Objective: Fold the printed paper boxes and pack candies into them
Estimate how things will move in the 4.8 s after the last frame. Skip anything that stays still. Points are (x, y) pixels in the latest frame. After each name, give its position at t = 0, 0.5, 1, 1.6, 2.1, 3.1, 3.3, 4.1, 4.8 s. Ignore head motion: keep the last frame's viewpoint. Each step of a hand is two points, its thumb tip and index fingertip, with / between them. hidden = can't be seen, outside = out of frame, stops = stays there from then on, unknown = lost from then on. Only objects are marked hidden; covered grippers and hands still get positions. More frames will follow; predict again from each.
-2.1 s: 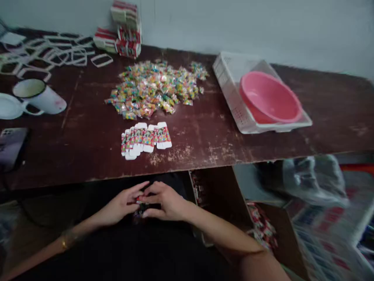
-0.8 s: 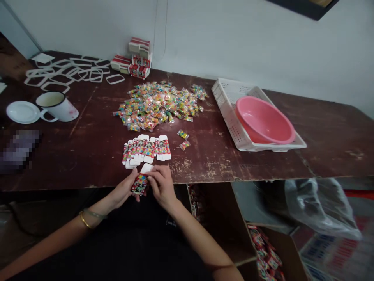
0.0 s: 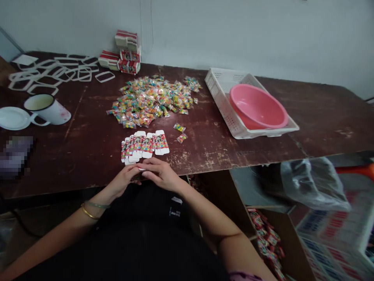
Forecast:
colorful printed paper box: (139, 175) (156, 184) hidden hidden hidden hidden hidden hidden hidden
colorful printed paper box: (161, 142) (161, 142) (160, 140) (149, 154) (146, 160) (153, 205) (148, 211) (141, 209) (154, 176)
small wrapped candy: (182, 138) (182, 138) (182, 138) (182, 138) (182, 138) (182, 138) (182, 138) (181, 138) (162, 166)
left hand: (144, 168)/(148, 168) (153, 178)/(160, 175) (151, 161)/(153, 160) (148, 151)/(154, 153) (151, 169)/(152, 166) (150, 202)/(155, 202) (149, 197)/(149, 188) (135, 211)/(150, 200) (156, 185)/(157, 175)
right hand: (145, 172)/(135, 166) (165, 174)/(158, 170) (160, 144)/(159, 140) (152, 159)/(152, 158) (149, 162)/(149, 153) (157, 199)/(154, 193) (152, 197)/(149, 201) (174, 143)/(174, 135) (162, 160)/(159, 160)

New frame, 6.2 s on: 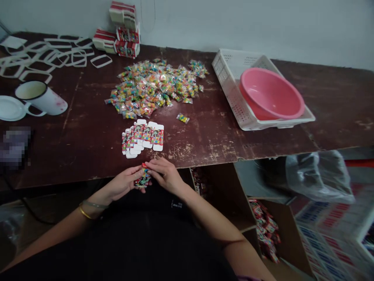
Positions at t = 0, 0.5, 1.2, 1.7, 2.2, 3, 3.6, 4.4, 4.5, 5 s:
colorful printed paper box: (158, 137) (157, 136) (146, 177) (153, 179) (155, 183) (143, 207) (142, 207) (132, 180) (131, 177) (152, 170)
small wrapped candy: (183, 118) (183, 118) (183, 118) (183, 118) (183, 118) (183, 118) (183, 118) (178, 120) (174, 133) (162, 163)
left hand: (146, 172)/(152, 169) (144, 156)/(147, 155) (153, 180)/(151, 176) (157, 186)/(150, 184) unknown
right hand: (148, 172)/(142, 164) (157, 144)/(154, 135) (143, 173)/(146, 168) (155, 182)/(157, 179) (164, 173)/(162, 173) (146, 193)/(143, 192) (148, 199)/(142, 194) (177, 126)/(177, 119) (174, 142)/(174, 130) (163, 161)/(165, 158)

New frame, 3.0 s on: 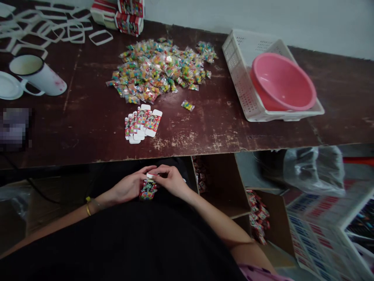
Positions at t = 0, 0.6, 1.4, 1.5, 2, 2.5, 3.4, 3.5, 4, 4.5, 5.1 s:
colorful printed paper box: (148, 188) (148, 188) (137, 163) (136, 160) (157, 154) (146, 156) (144, 161) (154, 163) hidden hidden hidden
colorful printed paper box: (153, 123) (153, 123) (153, 123) (153, 123) (153, 123) (153, 123) (153, 123) (153, 123) (153, 121) (147, 146) (147, 155)
small wrapped candy: (188, 105) (188, 105) (183, 107) (179, 120) (167, 148) hidden hidden hidden hidden hidden hidden
left hand: (148, 177)/(156, 168) (150, 187)/(158, 172) unknown
right hand: (151, 177)/(148, 176) (153, 182)/(146, 177) (182, 113)/(182, 106) (178, 129)/(179, 117) (168, 146)/(170, 144) (158, 150)/(152, 147) (153, 156)/(147, 148) (167, 156)/(161, 150) (151, 127)/(149, 117) (151, 149)/(146, 144) (149, 155)/(151, 152)

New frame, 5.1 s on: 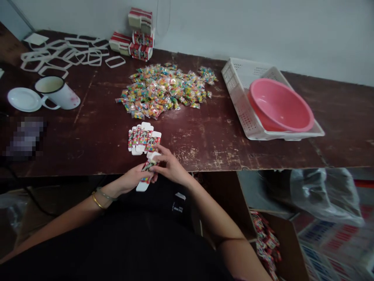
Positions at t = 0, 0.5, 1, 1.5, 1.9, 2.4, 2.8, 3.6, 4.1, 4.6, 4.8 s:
colorful printed paper box: (147, 172) (148, 194) (149, 198) (143, 207) (139, 208) (119, 206) (138, 159) (155, 174) (149, 174) (149, 172) (152, 173)
small wrapped candy: hidden hidden hidden hidden hidden hidden (180, 141) (168, 161) (154, 167) hidden hidden
small green wrapped candy: hidden hidden hidden hidden hidden hidden (181, 133) (178, 146) stops
left hand: (155, 176)/(154, 175) (156, 193)/(156, 193) (149, 195)/(149, 185) (145, 198)/(148, 179) (140, 202)/(149, 183) (114, 205)/(127, 199) (141, 168)/(144, 160) (155, 162)/(161, 173) (150, 164)/(155, 174) (147, 161)/(156, 170) (150, 169)/(155, 169)
right hand: (149, 171)/(152, 169) (154, 184)/(153, 187) (160, 184)/(159, 187) (144, 202)/(143, 199) (142, 199)/(137, 195) (169, 113)/(168, 108) (172, 157)/(177, 142) (169, 163)/(169, 158) (154, 168)/(154, 169) (158, 169)/(154, 164) (152, 172)/(146, 166)

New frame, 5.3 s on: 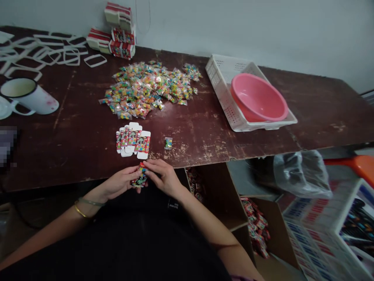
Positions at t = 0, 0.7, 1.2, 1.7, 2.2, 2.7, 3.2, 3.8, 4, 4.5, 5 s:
colorful printed paper box: (143, 144) (143, 141) (134, 168) (138, 172) (143, 159) (140, 177) (134, 206) (132, 205) (130, 204) (119, 208) (143, 174)
colorful printed paper box: (133, 137) (133, 137) (130, 159) (132, 160) (128, 146) (129, 152) stops
small green wrapped candy: (168, 143) (168, 143) (168, 143) (168, 143) (168, 143) (168, 143) (168, 143) (168, 143) (168, 143) (166, 144) (152, 160)
left hand: (144, 173)/(150, 171) (131, 157)/(133, 155) (143, 168)/(143, 167) (138, 164)/(147, 172) (141, 164)/(141, 153) (145, 172)/(141, 163) (135, 192)/(139, 182) (132, 192)/(142, 179) (128, 198)/(139, 179) (116, 205)/(125, 196) (143, 181)/(148, 168)
right hand: (147, 170)/(141, 162) (140, 147)/(138, 140) (137, 165)/(134, 158) (142, 165)/(146, 167) (144, 158)/(146, 159) (149, 168)/(150, 161) (140, 197)/(137, 192) (133, 191)/(129, 194) (132, 195)/(126, 195) (160, 158)/(160, 147) (155, 160)/(154, 161)

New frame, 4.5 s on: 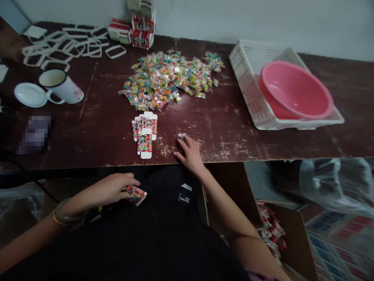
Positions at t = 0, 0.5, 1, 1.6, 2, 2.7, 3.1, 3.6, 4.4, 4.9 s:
colorful printed paper box: (135, 194) (158, 165) (151, 170) (152, 168) (193, 176) hidden hidden hidden hidden hidden
colorful printed paper box: (146, 144) (146, 144) (146, 144) (146, 144) (146, 144) (141, 153) (146, 169) (151, 174) (144, 195) (138, 198)
small green wrapped candy: (182, 137) (168, 153) hidden hidden hidden hidden hidden hidden hidden hidden
left hand: (132, 191)/(140, 184) (158, 172)/(163, 160) (152, 161)/(159, 171) (154, 166)/(161, 165) (159, 169)/(165, 164) (141, 156)/(146, 152) (154, 171)/(155, 168) (159, 177)/(156, 177) (148, 185)/(149, 180) (141, 193)/(148, 173)
right hand: (174, 152)/(175, 141) (172, 152)/(171, 154) (160, 165)/(157, 158) (159, 162)/(152, 158) (193, 168)/(188, 165) (143, 168)/(140, 163) (146, 166)/(148, 164) (157, 173)/(160, 164) (150, 191)/(148, 186) (141, 189)/(135, 187)

